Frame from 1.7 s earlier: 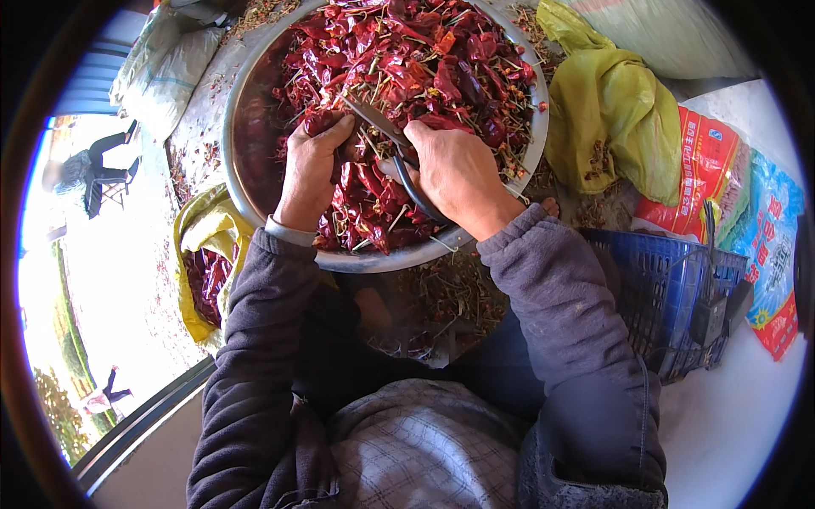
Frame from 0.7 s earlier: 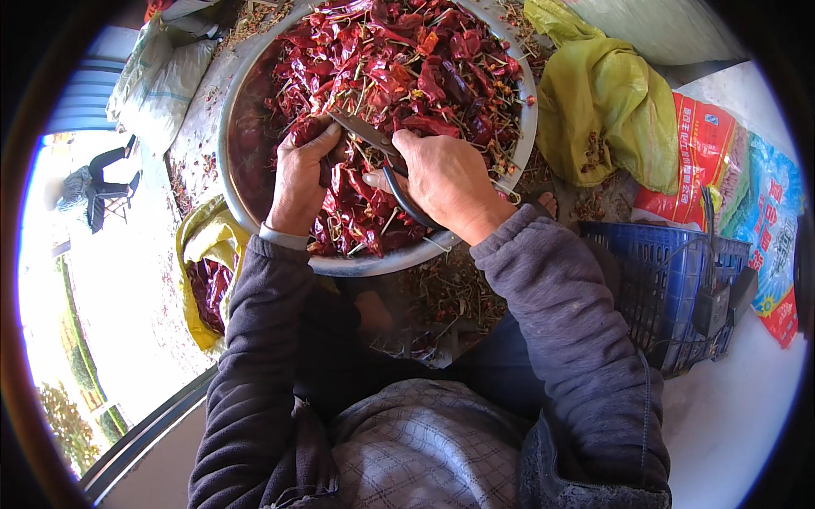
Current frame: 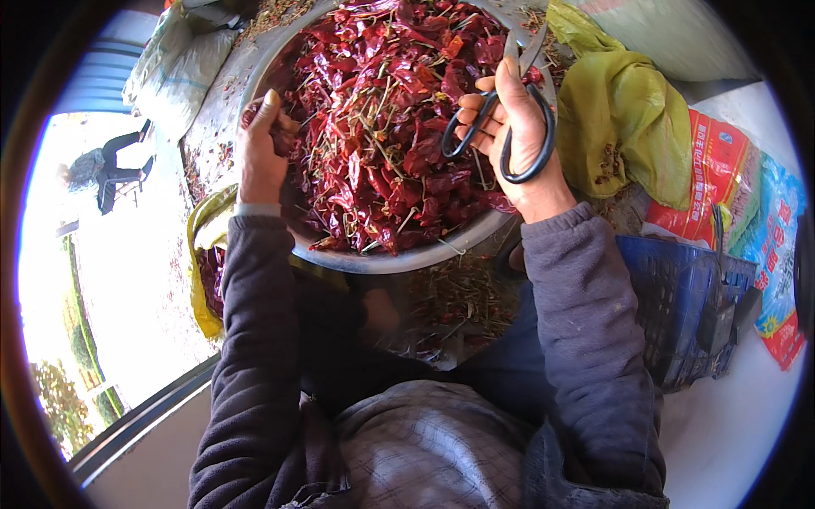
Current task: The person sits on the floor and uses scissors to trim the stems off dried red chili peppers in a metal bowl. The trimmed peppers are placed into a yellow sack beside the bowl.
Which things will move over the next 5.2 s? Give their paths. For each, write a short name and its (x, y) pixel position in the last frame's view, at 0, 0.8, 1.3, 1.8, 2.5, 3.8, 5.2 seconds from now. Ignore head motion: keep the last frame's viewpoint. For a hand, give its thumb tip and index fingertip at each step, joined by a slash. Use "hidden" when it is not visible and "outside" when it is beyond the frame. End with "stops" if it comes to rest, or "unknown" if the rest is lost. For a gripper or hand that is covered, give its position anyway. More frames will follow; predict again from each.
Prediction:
black-handled scissors: (512, 93) (481, 95) (410, 144) (403, 155) (509, 91) (406, 169) (404, 150)
handful of dried red chilies: (265, 121) (283, 137) (291, 118) (328, 122) (322, 123) hidden (345, 111)
left hand: (276, 94)/(281, 100) (297, 141)/(295, 137) (320, 119)/(312, 108) (361, 130)/(362, 116) (350, 124)/(350, 105) unknown
right hand: (509, 67)/(479, 86) (460, 77)/(446, 101) (379, 169)/(429, 161) (386, 178)/(424, 159) (503, 55)/(478, 78) (408, 191)/(428, 166) (377, 172)/(419, 170)

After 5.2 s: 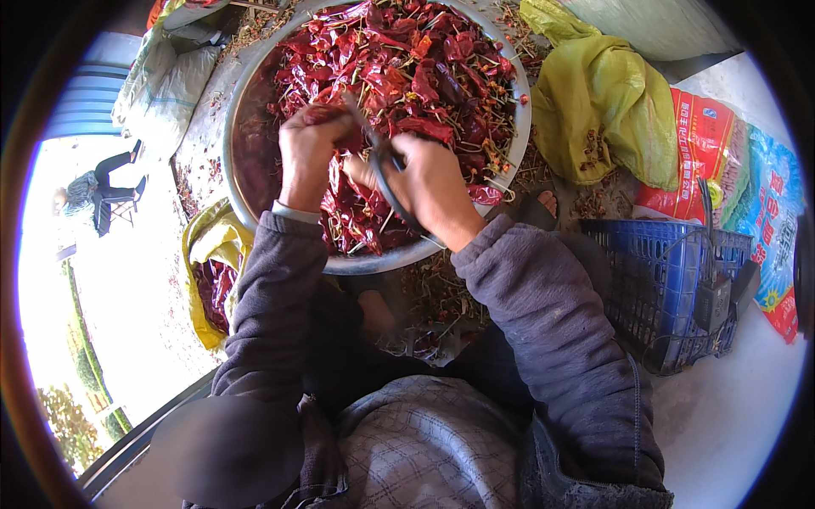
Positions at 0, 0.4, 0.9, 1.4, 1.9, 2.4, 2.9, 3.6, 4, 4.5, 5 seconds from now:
black-handled scissors: (378, 151) (494, 69) (394, 146) (474, 91) (476, 79) (376, 153) (372, 154) (374, 159) (384, 193) (398, 293) (398, 299)
handful of dried red chilies: (320, 118) (322, 122) (315, 126) (293, 115) (298, 106) (305, 141) (314, 137) (312, 137) (321, 170) (358, 286) (358, 284)
left hand: (359, 120)/(361, 109) (346, 125)/(346, 111) (341, 126)/(343, 113) (324, 113)/(318, 107) (310, 116)/(305, 102) (323, 139)/(317, 121) (343, 137)/(345, 119) (339, 134)/(342, 122) (351, 166)/(352, 160) (361, 264)/(365, 258) (358, 265)/(363, 259)
right hand: (353, 174)/(395, 169) (452, 59)/(466, 85) (373, 190)/(415, 136) (440, 75)/(454, 116) (435, 66)/(447, 99) (355, 185)/(403, 150) (356, 174)/(392, 154) (350, 181)/(388, 169) (372, 191)/(376, 220) (383, 314)/(416, 301) (374, 327)/(406, 296)

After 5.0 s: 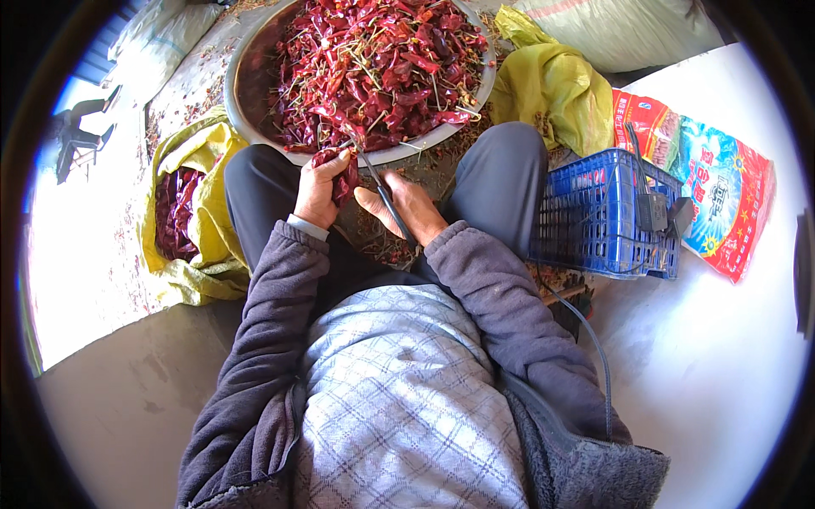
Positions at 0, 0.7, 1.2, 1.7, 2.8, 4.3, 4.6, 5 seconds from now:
black-handled scissors: (378, 182) (384, 198) (390, 214) (392, 217) (399, 109) (457, 26) (456, 32) (460, 36)
handful of dried red chilies: (339, 173) (342, 183) (329, 190) (173, 228) hidden hidden hidden hidden
left hand: (344, 153)/(349, 150) (354, 172)/(358, 171) (335, 168)/(341, 174) (156, 226)/(161, 236) (212, 147)/(207, 137) (303, 76)/(295, 74) (338, 51)/(331, 49) (316, 37)/(304, 35)
right hand: (355, 199)/(381, 189) (364, 211)/(397, 203) (372, 225)/(399, 223) (373, 225)/(404, 228) (390, 115)/(386, 136) (449, 7)/(429, 27) (449, 15)/(431, 35) (449, 19)/(434, 41)

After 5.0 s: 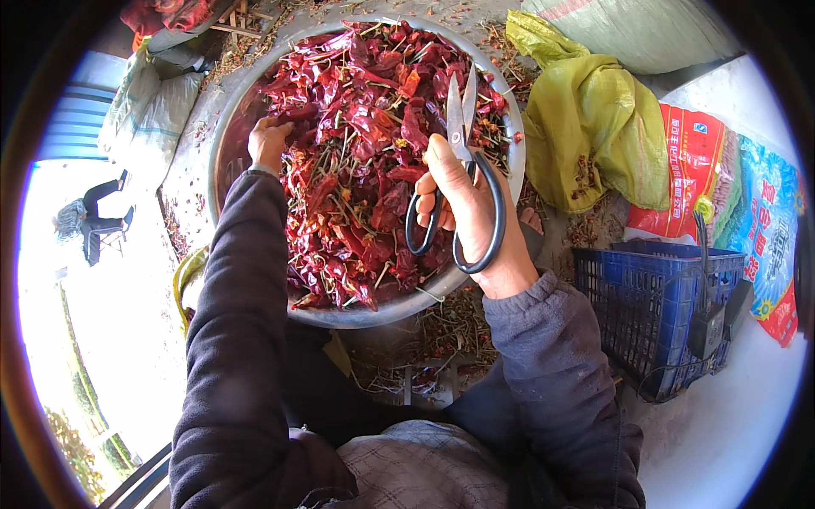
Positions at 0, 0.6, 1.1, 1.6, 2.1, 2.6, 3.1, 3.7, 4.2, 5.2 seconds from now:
black-handled scissors: (461, 159) (371, 160) (351, 170) (392, 156) (420, 131) (363, 187) (359, 219) (466, 130) (376, 194) (369, 214)
small bunch of dried red chilies: (288, 120) (278, 188) (313, 175) (301, 176) (333, 167) (305, 185) (294, 183) (287, 190) (296, 184) (302, 197)
left hand: (293, 123)/(280, 120) (295, 181)/(289, 162) (319, 186)/(318, 163) (287, 178)/(279, 164) (298, 168)/(302, 158) (311, 167)/(317, 156) (318, 182)/(319, 173) (306, 179)/(304, 173) (310, 173)/(316, 164) (321, 177)/(324, 170)
right hand: (434, 140)/(423, 169) (330, 169)/(357, 181) (318, 193)/(345, 190) (357, 168)/(371, 174) (381, 159)/(399, 142) (337, 214)/(377, 191) (339, 236)/(374, 216) (443, 103)/(433, 134) (342, 233)/(390, 202) (346, 246)/(392, 210)

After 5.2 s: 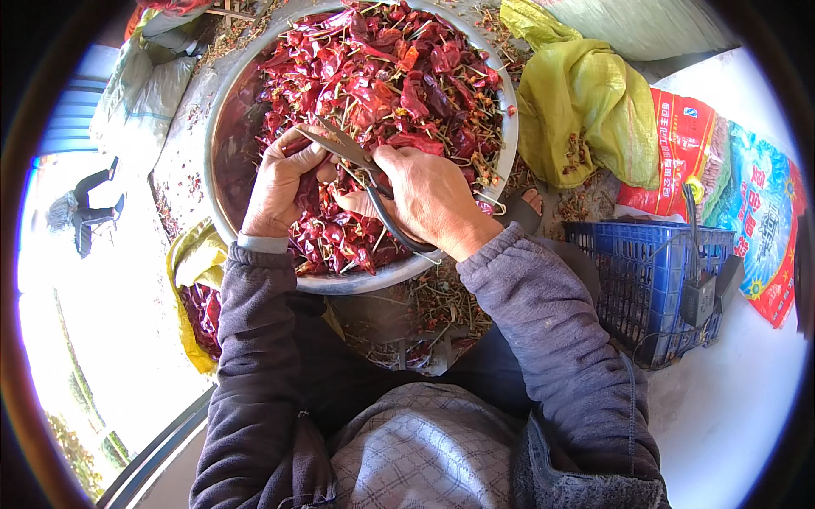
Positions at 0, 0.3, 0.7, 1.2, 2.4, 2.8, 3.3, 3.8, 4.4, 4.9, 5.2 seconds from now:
black-handled scissors: (369, 174) (375, 176) (436, 127) (403, 138) (364, 172) (438, 107) (425, 106) (420, 115) (357, 177) (361, 174) (460, 97)
small bunch of dried red chilies: (304, 159) (310, 157) (255, 141) (292, 146) (298, 138) (290, 147) (277, 161) (311, 153) (289, 136) (295, 134) (283, 138)
left hand: (323, 140)/(326, 134) (329, 138)/(334, 133) (276, 123)/(273, 113) (307, 150)/(291, 140) (327, 135)/(323, 125) (317, 140)/(312, 135) (291, 126)/(284, 129) (322, 160)/(313, 143) (313, 140)/(291, 116) (321, 138)/(304, 115) (308, 139)/(296, 119)
right hand: (347, 204)/(391, 172) (354, 202)/(399, 179) (408, 106)/(415, 142) (369, 151)/(400, 163) (335, 187)/(363, 193) (441, 79)/(405, 110) (410, 91)/(394, 117) (399, 96)/(393, 131) (335, 198)/(383, 171) (331, 191)/(364, 190) (457, 71)/(421, 96)

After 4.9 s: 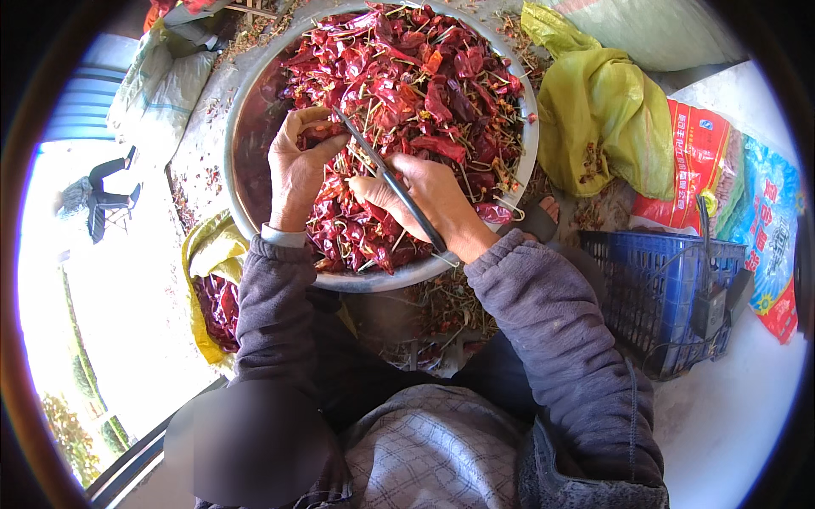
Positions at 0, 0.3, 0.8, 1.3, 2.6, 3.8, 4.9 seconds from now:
black-handled scissors: (385, 173) (485, 102) (456, 111) (461, 108) (391, 146) (417, 153) (413, 102)
small bunch of dried red chilies: (320, 131) (308, 135) (190, 267) hidden hidden hidden hidden
dark red dried chili: hidden hidden hidden hidden hidden (316, 167) (359, 148)
left hand: (345, 136)/(330, 113) (333, 136)/(321, 117) (203, 245)/(198, 242) (311, 184)/(292, 180) (339, 125)/(347, 131) (315, 171)/(301, 166) (342, 141)/(356, 123)
right hand: (355, 188)/(387, 190) (484, 77)/(447, 100) (455, 82)/(430, 114) (466, 83)/(442, 106) (376, 144)/(376, 162) (415, 177)/(446, 154) (368, 142)/(380, 143)

